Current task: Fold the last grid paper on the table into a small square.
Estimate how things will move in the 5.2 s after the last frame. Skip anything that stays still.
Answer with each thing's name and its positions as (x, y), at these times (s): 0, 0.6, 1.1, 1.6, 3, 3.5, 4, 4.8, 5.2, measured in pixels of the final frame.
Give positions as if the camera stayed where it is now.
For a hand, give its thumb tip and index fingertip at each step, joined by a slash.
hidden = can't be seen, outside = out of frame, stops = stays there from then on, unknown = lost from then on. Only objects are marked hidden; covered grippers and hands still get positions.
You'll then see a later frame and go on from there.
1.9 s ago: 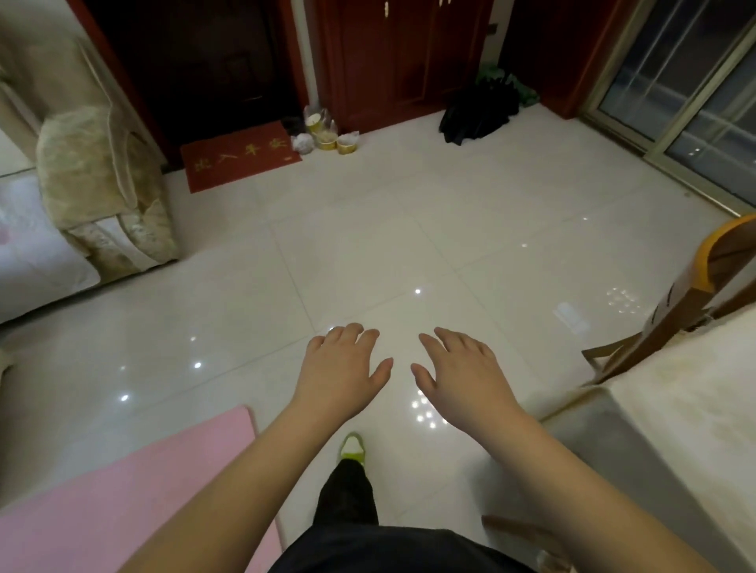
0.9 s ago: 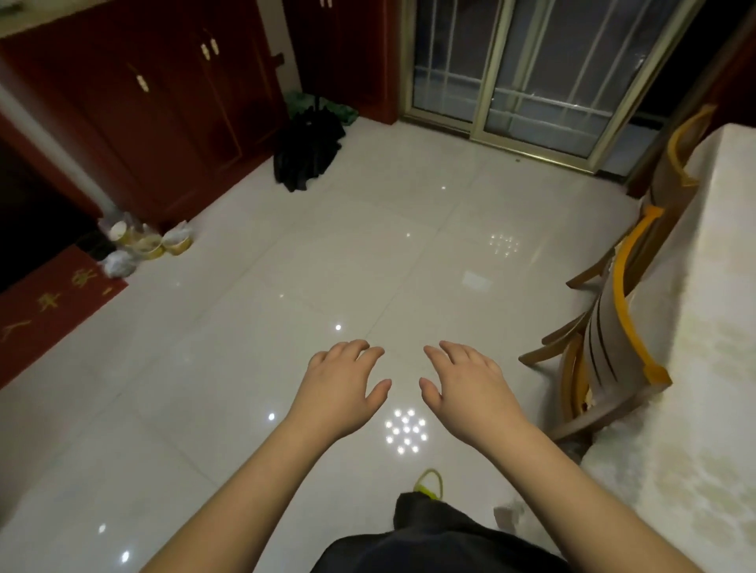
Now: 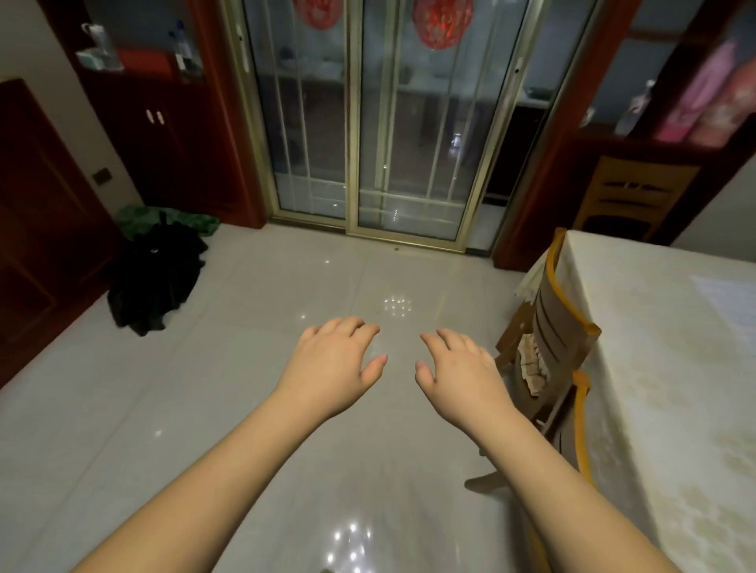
white grid-patterned paper: (732, 310) (732, 310) (732, 310) (732, 310) (732, 310) (732, 310) (732, 310) outside (752, 286)
left hand: (382, 352)/(375, 324) (457, 223)/(453, 212) (514, 161)/(505, 154) (498, 130)/(498, 127) (611, 146)/(620, 148) (634, 149)/(649, 153) (671, 181)/(686, 188) (689, 226)/(708, 234) (673, 220)/(698, 227)
right hand: (420, 359)/(423, 330) (481, 229)/(483, 214) (527, 169)/(531, 162) (507, 139)/(514, 136) (611, 159)/(625, 161) (630, 161)/(652, 163) (657, 199)/(681, 205) (675, 268)/(695, 278) (659, 258)/(677, 268)

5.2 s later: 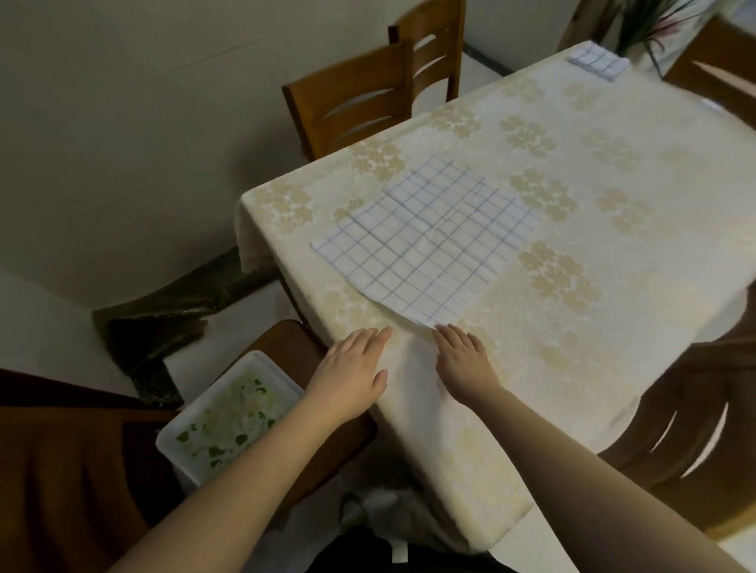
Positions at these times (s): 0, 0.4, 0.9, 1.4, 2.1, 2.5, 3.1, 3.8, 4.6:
white grid-patterned paper: (428, 241) (444, 280) (513, 349) (525, 420) (503, 385) (488, 355) (482, 349) stops
left hand: (387, 365)/(388, 320) (410, 396)/(426, 341) (424, 373)/(425, 370) (452, 423)/(435, 423) (478, 321)/(469, 322) (490, 288)/(488, 291) (461, 361)/(472, 336) (423, 382)/(419, 338) (422, 401)/(434, 374)
right hand: (447, 353)/(437, 325) (469, 413)/(468, 374) (557, 469)/(554, 447) (602, 509)/(601, 493) (618, 404)/(613, 397) (597, 353)/(593, 354) (486, 374)/(506, 352) (533, 456)/(564, 429) (500, 425)/(516, 392)

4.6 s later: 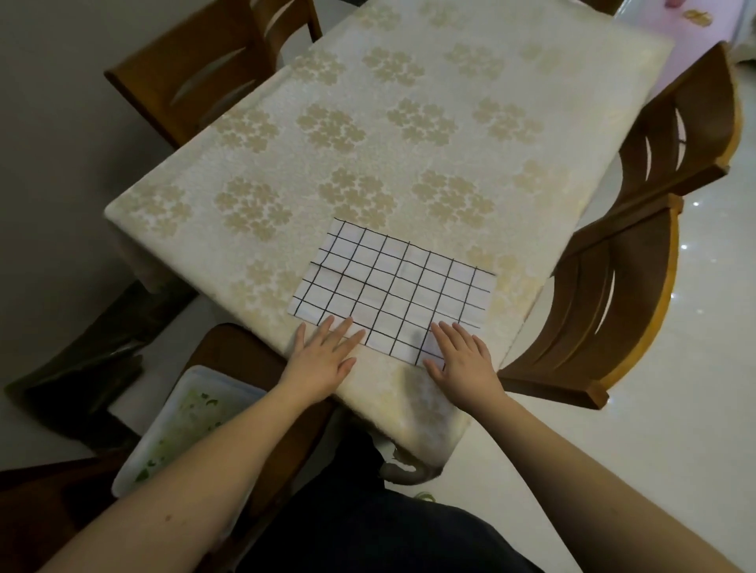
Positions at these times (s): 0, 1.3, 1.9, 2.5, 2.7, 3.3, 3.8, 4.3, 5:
white grid-patterned paper: (392, 292) (413, 284) (445, 312) (430, 316) (424, 314) (424, 320) (413, 319) (401, 342) (397, 338)
left hand: (352, 357)/(360, 329) (357, 284)/(357, 270) (440, 328)/(439, 323) (401, 331)/(407, 302) (398, 299)/(398, 280) (397, 293)/(395, 290) (385, 294)/(397, 284) (367, 304)/(382, 309) (378, 300)/(389, 287)
right hand: (426, 354)/(435, 320) (402, 324)/(397, 296) (494, 297)/(492, 290) (468, 323)/(487, 308) (473, 324)/(491, 311) (464, 329)/(485, 326) (470, 342)/(481, 331) (485, 345)/(481, 333) (432, 340)/(446, 337)

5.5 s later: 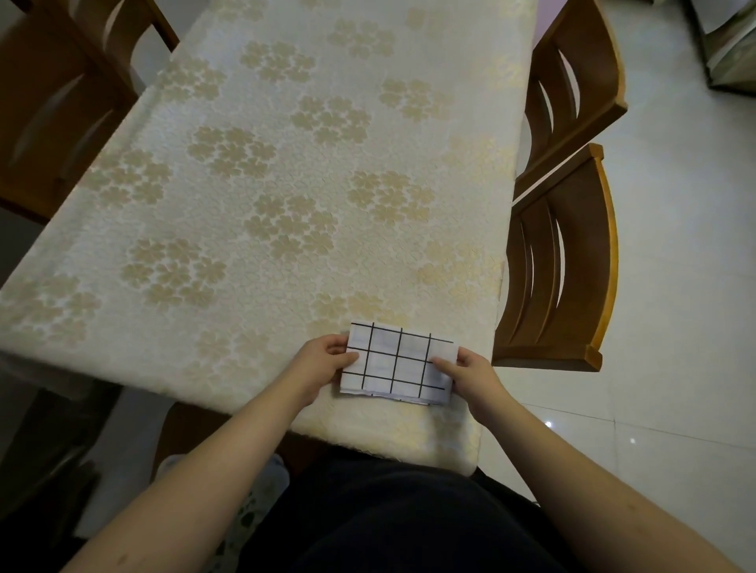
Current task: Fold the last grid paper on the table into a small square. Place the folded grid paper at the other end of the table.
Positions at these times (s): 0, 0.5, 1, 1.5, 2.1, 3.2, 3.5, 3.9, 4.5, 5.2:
white grid-patterned paper: (398, 363) (445, 372) (667, 497) outside outside outside outside outside outside outside
left hand: (355, 357)/(354, 342) (396, 342)/(401, 337) (607, 446)/(610, 416) outside outside outside outside outside outside outside
right hand: (431, 358)/(431, 353) (488, 373)/(492, 357) (740, 511)/(741, 487) outside outside outside outside outside outside outside

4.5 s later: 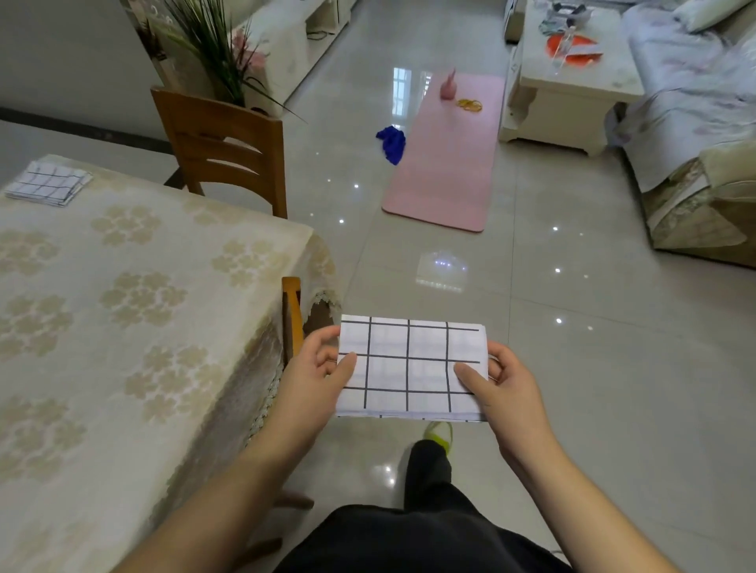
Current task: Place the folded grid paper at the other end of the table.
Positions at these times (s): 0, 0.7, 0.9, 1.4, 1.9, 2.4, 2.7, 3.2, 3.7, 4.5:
white grid-patterned paper: (411, 367) (450, 199) (434, 180) (382, 109) (348, 65) (311, 40) (270, 38) (216, 26) (164, 18) (68, 57)
left hand: (354, 353)/(349, 327) (419, 183)/(400, 179) (396, 177)/(388, 162) (347, 108)/(336, 98) (319, 62)/(308, 53) (289, 40)/(276, 38) (250, 42)/(236, 39) (200, 30)/(187, 30) (155, 22)/(142, 24) (65, 63)/(50, 67)
right hand: (458, 369)/(464, 344) (482, 190)/(482, 175) (464, 168)/(462, 156) (406, 96)/(404, 86) (368, 56)/(364, 49) (324, 26)/(318, 20) (280, 23)/(273, 18) (221, 11)/(212, 8) (164, 6)/(154, 4) (59, 44)/(47, 47)

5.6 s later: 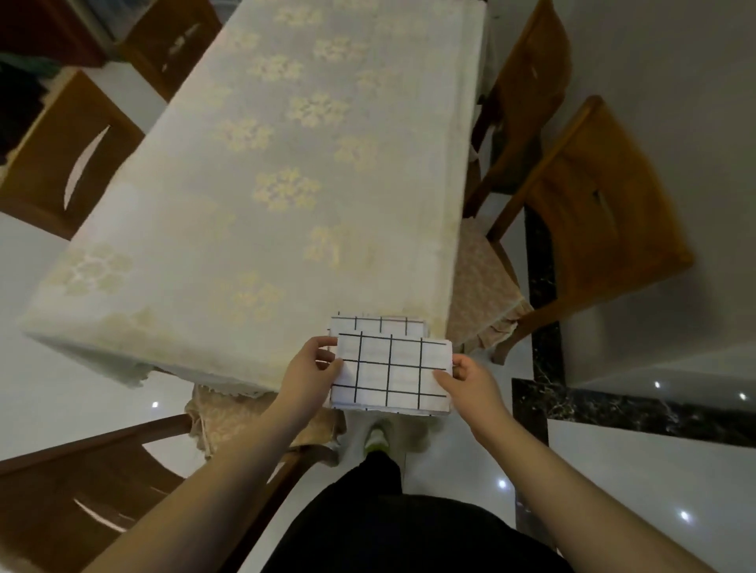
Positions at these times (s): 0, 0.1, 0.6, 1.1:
white grid-patterned paper: (391, 372) (385, 361) (377, 350) (374, 349)
left hand: (339, 354)/(336, 339) (335, 343)/(331, 329) (330, 339)/(321, 317) (363, 357)/(358, 323)
right hand: (434, 372)/(436, 361) (426, 361)/(425, 352) (419, 343)/(429, 332) (370, 354)/(381, 327)

